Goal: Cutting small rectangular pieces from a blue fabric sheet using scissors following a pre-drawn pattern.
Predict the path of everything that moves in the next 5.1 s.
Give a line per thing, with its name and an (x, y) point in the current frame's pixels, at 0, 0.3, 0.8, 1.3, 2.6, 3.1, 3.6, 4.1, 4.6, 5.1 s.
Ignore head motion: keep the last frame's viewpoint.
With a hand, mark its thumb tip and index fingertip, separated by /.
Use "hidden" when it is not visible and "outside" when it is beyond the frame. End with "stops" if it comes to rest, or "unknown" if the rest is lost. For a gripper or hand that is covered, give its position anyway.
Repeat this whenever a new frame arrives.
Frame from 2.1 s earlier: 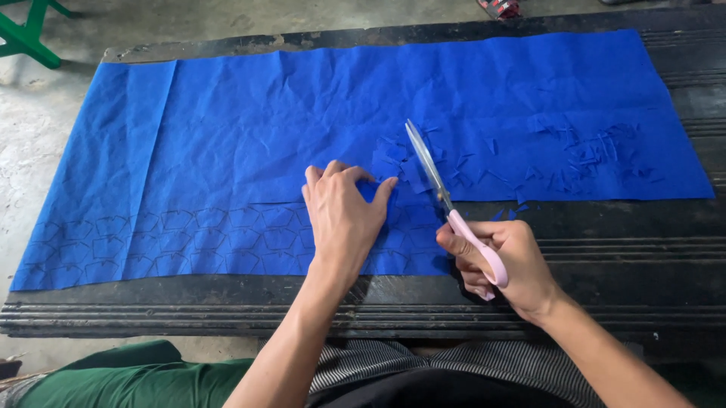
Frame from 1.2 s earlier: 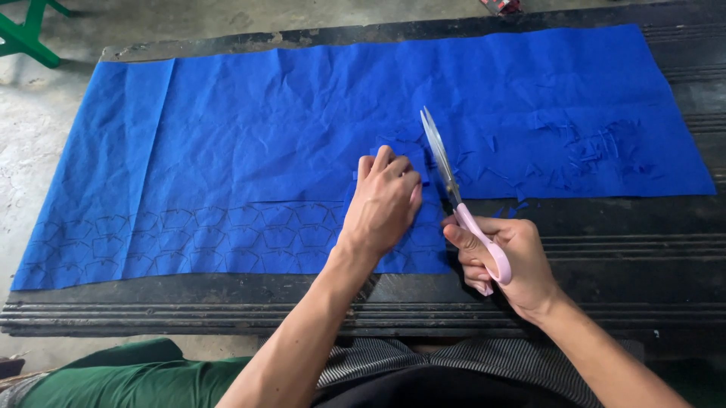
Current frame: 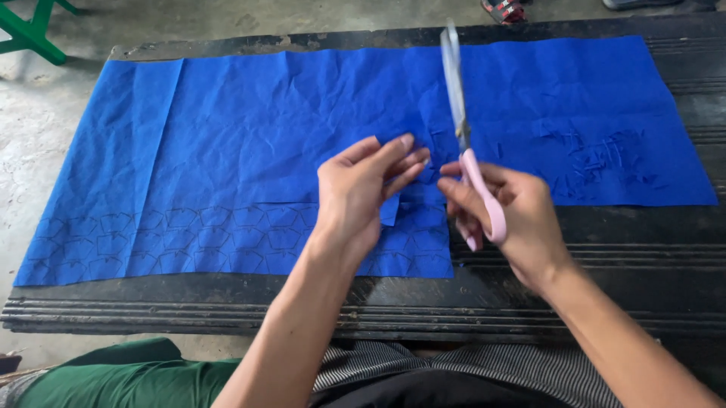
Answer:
pink-handled scissors: (465, 145) (447, 185) (445, 182) (444, 181) (443, 183) (441, 188) (451, 195) (437, 200) (440, 191) (441, 191)
small blue fabric piece: (397, 131) (403, 109) (411, 119) (411, 119) (411, 122) (409, 128) (395, 129) (406, 123) (411, 120) (412, 121)
left hand: (409, 139)/(401, 142) (413, 118)/(397, 127) (420, 128)/(403, 138) (422, 130)/(406, 137) (423, 134)/(409, 139) (421, 138)/(404, 144) (399, 143)/(386, 140) (414, 137)/(399, 140) (423, 131)/(408, 136) (421, 133)/(408, 139)
right hand: (449, 180)/(450, 172) (440, 215)/(427, 214) (438, 209)/(420, 209) (435, 208)/(416, 211) (430, 202)/(442, 255) (419, 208)/(441, 261) (437, 210)/(447, 259) (433, 225)/(417, 233) (442, 212)/(421, 238) (440, 214)/(422, 239)

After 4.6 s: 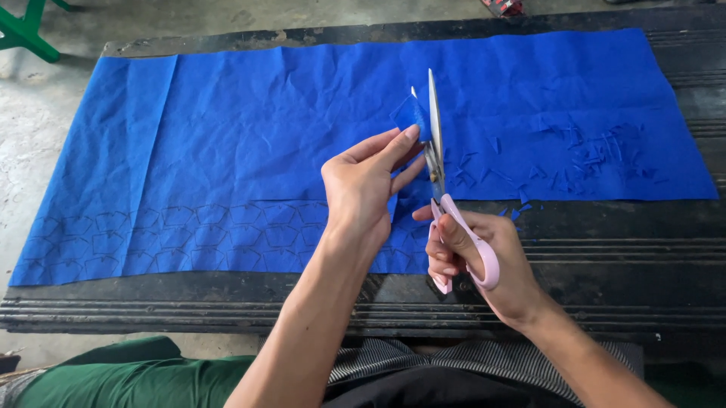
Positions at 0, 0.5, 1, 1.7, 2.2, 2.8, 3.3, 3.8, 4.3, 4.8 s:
small blue fabric piece: (410, 117) (410, 118) (411, 115) (412, 118) (413, 118) (411, 118) (416, 128) (421, 131) stops
right hand: (441, 209)/(420, 235) (439, 211)/(421, 237) (440, 210)/(420, 231) (439, 211)/(437, 249) (434, 214)/(440, 260) (441, 215)/(432, 234) (443, 216)/(425, 230) (444, 216)/(425, 233) (442, 216)/(427, 232) (437, 214)/(444, 253)

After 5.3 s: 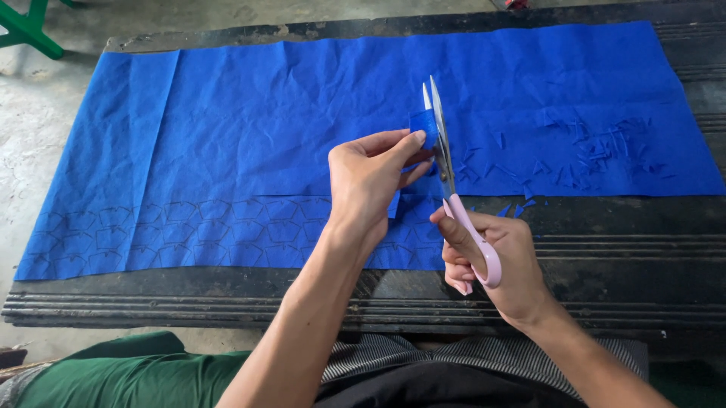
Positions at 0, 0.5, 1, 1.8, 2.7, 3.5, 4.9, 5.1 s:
right hand: (430, 212)/(456, 263) (431, 222)/(435, 244) (441, 216)/(439, 257) (440, 221)/(423, 221) (438, 214)/(417, 219) (440, 211)/(419, 217) (442, 213)/(423, 222) (439, 215)/(427, 233)

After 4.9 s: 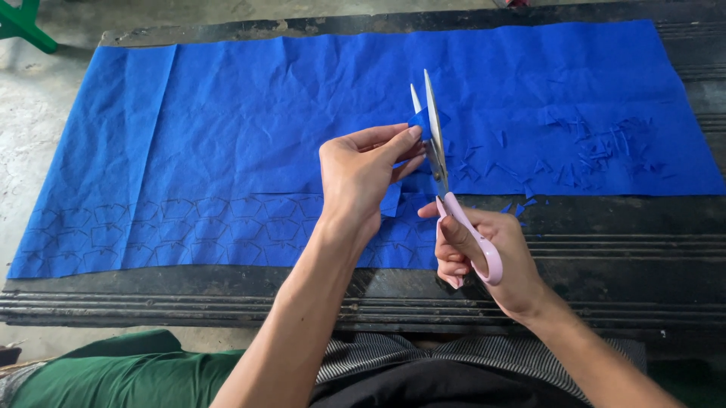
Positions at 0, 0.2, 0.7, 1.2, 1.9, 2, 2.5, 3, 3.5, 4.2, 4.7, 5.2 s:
pink-handled scissors: (444, 187) (444, 189) (441, 195) (442, 192) (444, 190) (443, 191) (441, 193) (441, 193) (488, 112) (481, 111) (477, 115) (472, 124)
small blue fabric piece: (424, 124) (425, 124) (420, 122) (420, 126) (427, 129) (427, 129) (425, 132) (418, 129) (427, 135) (429, 142) (425, 151) (413, 139)
left hand: (417, 131)/(410, 129) (418, 132)/(411, 129) (412, 130)/(406, 125) (410, 128)/(404, 118) (416, 132)/(408, 124) (415, 132)/(409, 124) (415, 134)/(406, 126) (409, 133)/(400, 119) (422, 144)/(416, 137) (418, 147)/(414, 144) (414, 149)/(414, 142) (416, 141)/(401, 136)
right hand: (441, 210)/(422, 220) (438, 213)/(425, 231) (439, 216)/(420, 233) (443, 215)/(422, 222) (442, 213)/(424, 222) (441, 215)/(425, 226) (436, 220)/(429, 243) (436, 217)/(422, 225) (442, 159)/(461, 135) (436, 159)/(458, 133) (432, 161)/(457, 135) (439, 166)/(449, 153)

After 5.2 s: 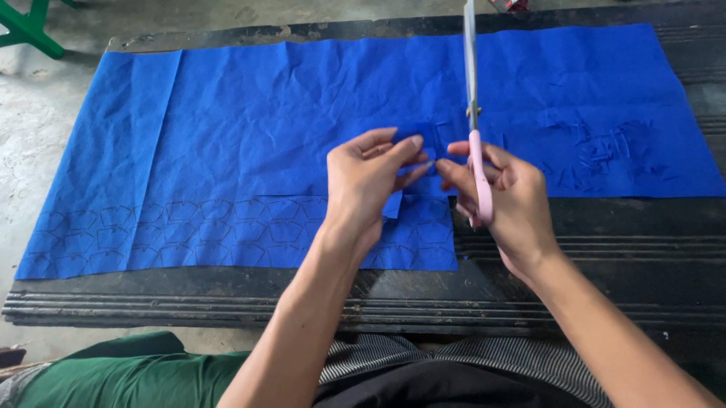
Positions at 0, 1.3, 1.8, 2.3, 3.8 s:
pink-handled scissors: (474, 122) (440, 182) (440, 185) (443, 187) (460, 182)
left hand: (418, 139)/(404, 134) (417, 130)/(410, 132) (417, 133)/(411, 134) (419, 131)/(410, 136) (406, 150)/(404, 142)
right hand: (441, 165)/(452, 152) (439, 206)/(414, 210) (439, 207)/(418, 218) (433, 211)/(436, 248) (442, 209)/(439, 212)

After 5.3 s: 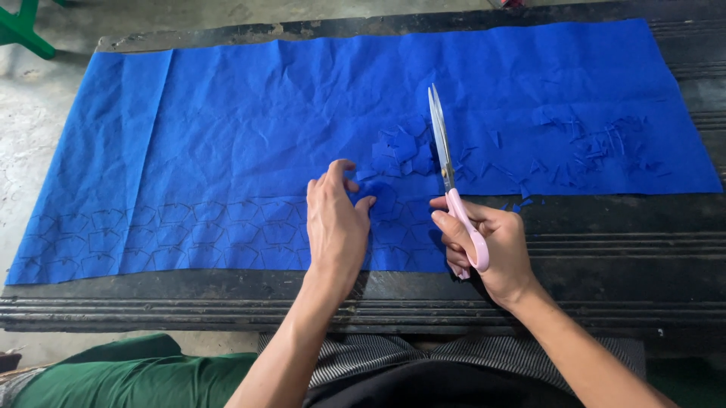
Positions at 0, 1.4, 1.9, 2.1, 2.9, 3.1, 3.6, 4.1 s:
pink-handled scissors: (449, 184) (508, 108) (440, 191) (442, 186) stops
rectangular blue fabric strip: (375, 197) (429, 147) (399, 99) (416, 111) (429, 117) stops
left hand: (373, 207)/(352, 172) (414, 165)/(410, 164) (392, 119)/(380, 116) (405, 129)/(396, 127) (415, 136)/(403, 133) (416, 138)/(404, 133) (418, 138)/(408, 135) (419, 139)/(410, 137)
right hand: (436, 214)/(433, 209) (460, 163)/(479, 134) (430, 230)/(412, 222) (434, 222)/(413, 214) (436, 222)/(415, 215) (438, 224)/(418, 218) (438, 226)/(423, 228) (435, 224)/(422, 233)

